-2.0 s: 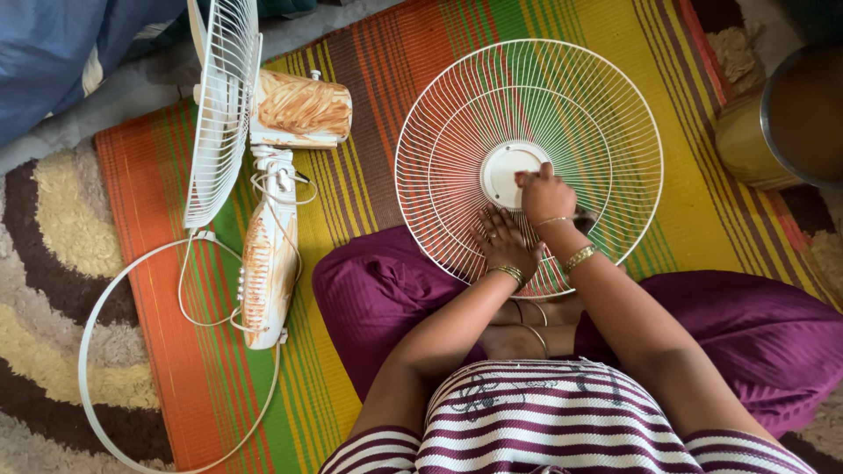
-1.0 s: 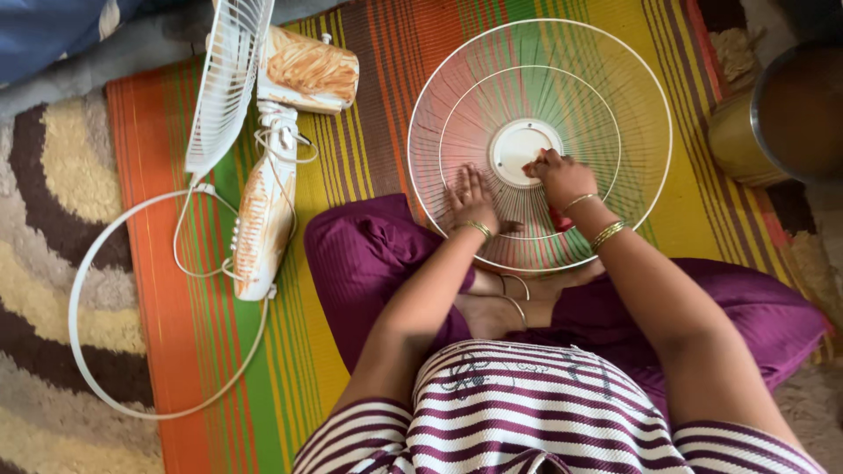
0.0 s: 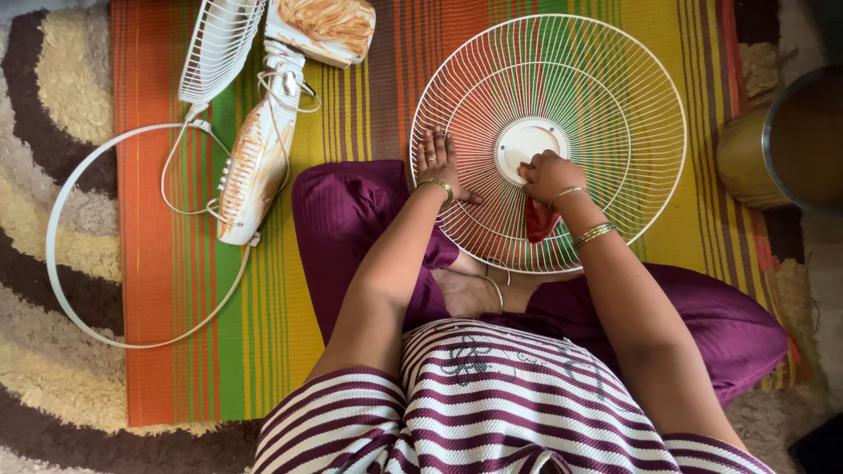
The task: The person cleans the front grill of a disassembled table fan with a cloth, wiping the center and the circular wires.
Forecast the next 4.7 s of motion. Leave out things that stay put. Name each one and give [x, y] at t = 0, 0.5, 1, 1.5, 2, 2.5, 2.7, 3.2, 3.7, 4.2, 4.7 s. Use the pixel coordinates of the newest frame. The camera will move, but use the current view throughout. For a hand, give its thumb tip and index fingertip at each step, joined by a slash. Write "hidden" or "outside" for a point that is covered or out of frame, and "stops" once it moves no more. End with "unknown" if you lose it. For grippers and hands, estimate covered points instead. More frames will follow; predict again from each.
white round wire front fan grill: [541, 145] [551, 161] [568, 149] [565, 119] [573, 108] [578, 118] [579, 117] [582, 111] [578, 108] stops
red patterned cloth: [539, 219] [550, 222] [553, 220] [542, 199] [544, 186] [544, 196] [563, 199] [576, 194] [587, 202] [541, 208] [544, 211]
left hand: [483, 203]/[445, 132] [434, 145]/[417, 130] [442, 147]/[434, 128] [438, 128]/[423, 95] [443, 118]/[429, 83] [455, 141]/[436, 113] [456, 142]/[438, 115] [466, 154]/[440, 122] [476, 170]/[442, 134] [458, 139]/[447, 125] [456, 131]/[444, 122]
right hand: [524, 183]/[538, 169] [527, 187]/[544, 180] [536, 178]/[549, 170] [537, 146]/[547, 143] [543, 144]/[553, 131] [489, 177]/[476, 163] [512, 163]/[512, 154] [523, 147]/[536, 152] [530, 165]/[532, 157] [512, 179]/[496, 164] [510, 185]/[512, 182]

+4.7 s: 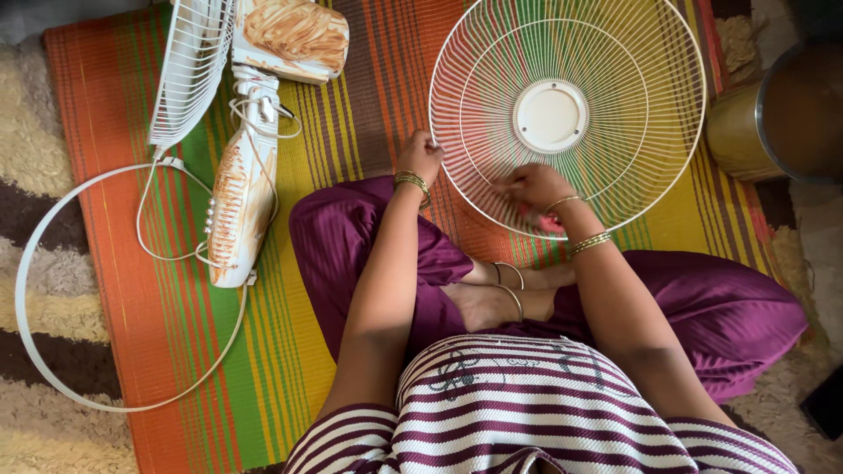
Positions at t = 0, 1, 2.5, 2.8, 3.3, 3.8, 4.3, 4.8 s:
white round wire front fan grill: [560, 111] [552, 117] [579, 119] [586, 120] [597, 107] [639, 117] [656, 134] [631, 97]
red patterned cloth: [541, 219] [538, 221] [525, 228] [554, 214] [553, 190] [561, 174] [579, 206] [709, 174]
left hand: [443, 147]/[430, 139] [443, 165]/[425, 144] [448, 160]/[450, 103] [447, 162]/[452, 104] [451, 162]/[449, 112] [465, 225]/[466, 161] [542, 187]/[573, 113] [496, 120]/[511, 67]
right hand: [505, 197]/[505, 193] [499, 203]/[495, 198] [513, 167]/[511, 153] [486, 184]/[474, 172] [579, 137]/[583, 131] [615, 120]/[601, 113] [633, 152]/[636, 118] [806, 146]/[820, 137]

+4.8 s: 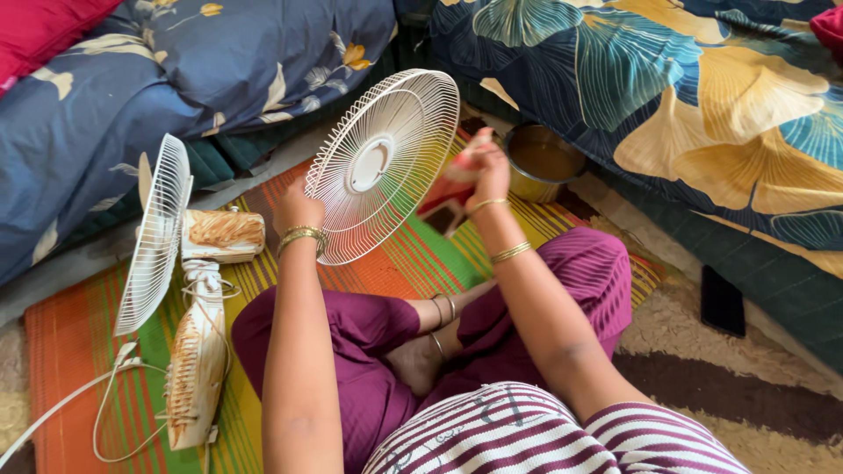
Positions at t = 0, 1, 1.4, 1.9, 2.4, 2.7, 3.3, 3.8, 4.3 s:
white round wire front fan grill: [378, 165] [354, 234] [365, 214] [350, 204] [340, 202] [349, 209] [343, 213] [348, 212] [351, 221]
red patterned cloth: [450, 188] [477, 176] [430, 217] [409, 206] [401, 209] [432, 226] [354, 220] [394, 178] [437, 228]
left hand: [310, 197]/[309, 172] [229, 201]/[226, 199] [262, 176]/[252, 172] [255, 186]/[254, 172] [256, 194]/[254, 166] [262, 197]/[259, 168] [287, 204]/[299, 180] [264, 189]/[281, 176] [267, 204]/[255, 210]
right hand: [477, 156]/[478, 150] [478, 126]/[471, 119] [400, 186]/[399, 187] [352, 204]/[352, 197] [368, 160]/[369, 157] [414, 178]/[416, 174] [284, 220]/[277, 206] [376, 150]/[380, 152] [403, 179]/[399, 183]

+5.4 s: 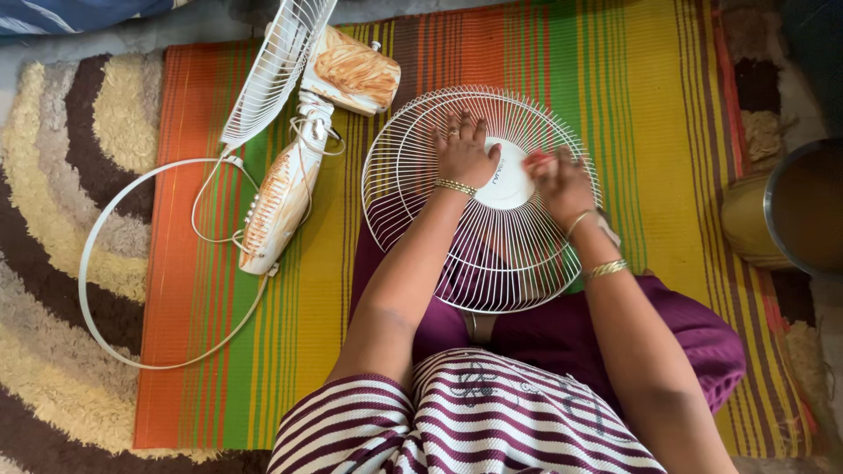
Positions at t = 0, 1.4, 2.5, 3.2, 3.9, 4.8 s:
white round wire front fan grill: [482, 196] [489, 197] [478, 196] [558, 160] [559, 164] [552, 161]
red patterned cloth: [540, 163] [567, 256] [582, 236] [646, 238] [645, 232] [666, 165]
left hand: [497, 145]/[480, 116] [499, 149]/[481, 122] [395, 171]/[355, 161] [459, 120]/[440, 108] [469, 131]/[440, 123] [468, 139]/[436, 130]
right hand: [541, 165]/[553, 155] [487, 201]/[517, 167] [593, 174]/[600, 194] [695, 171]/[673, 172] [691, 171]/[679, 171] [662, 161]/[666, 192]

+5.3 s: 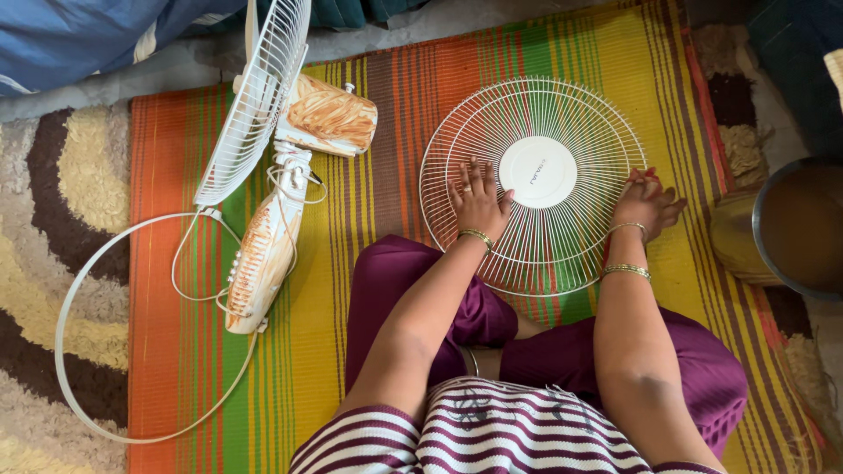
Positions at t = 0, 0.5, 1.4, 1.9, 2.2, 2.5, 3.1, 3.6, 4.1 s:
white round wire front fan grill: [535, 182] [551, 196] stops
red patterned cloth: [644, 178] [602, 184] [595, 215] [604, 243] [583, 197] [574, 160] [566, 117] [580, 109] [570, 136]
left hand: [510, 188]/[484, 163] [515, 190]/[492, 162] [531, 221]/[509, 179] [527, 268]/[506, 192] [523, 273]/[504, 198] [524, 272]/[506, 195] [530, 266]/[507, 200] stops
right hand: [641, 176]/[666, 195] [596, 181]/[641, 169] [593, 226]/[615, 215] [529, 233]/[538, 199] [502, 195]/[508, 163] [490, 158]/[497, 128] [485, 110]/[488, 93] [496, 76]/[495, 73] [488, 137]/[498, 109]

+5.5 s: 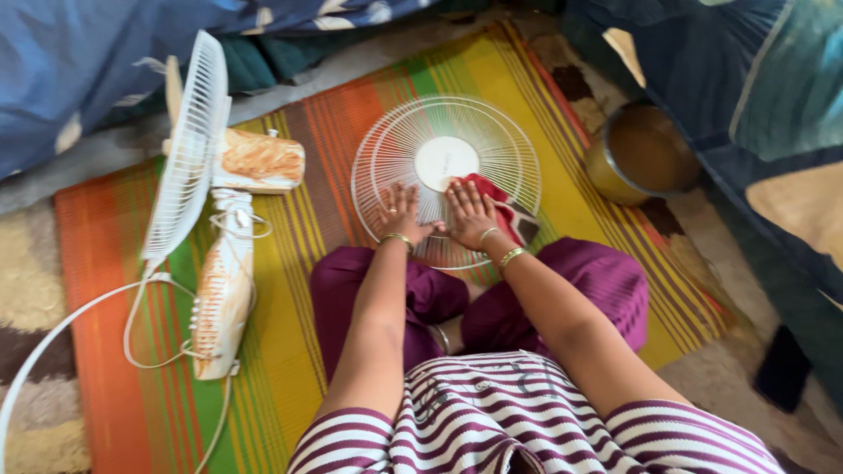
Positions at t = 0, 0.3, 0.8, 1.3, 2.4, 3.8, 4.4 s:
red patterned cloth: [503, 211] [506, 218] [511, 223] [492, 181] [445, 103] [501, 227] [445, 207]
left hand: [441, 224]/[413, 183] [438, 222]/[410, 186] [434, 211]/[417, 191] [450, 253]/[421, 194] [442, 242]/[413, 200] [451, 244]/[445, 214] [416, 203]/[399, 188]
right hand: [440, 228]/[452, 189] [447, 234]/[453, 193] [454, 221]/[475, 190] [427, 191]/[439, 157] [378, 109]/[385, 91] [448, 220]/[451, 198] [487, 197]/[493, 179]

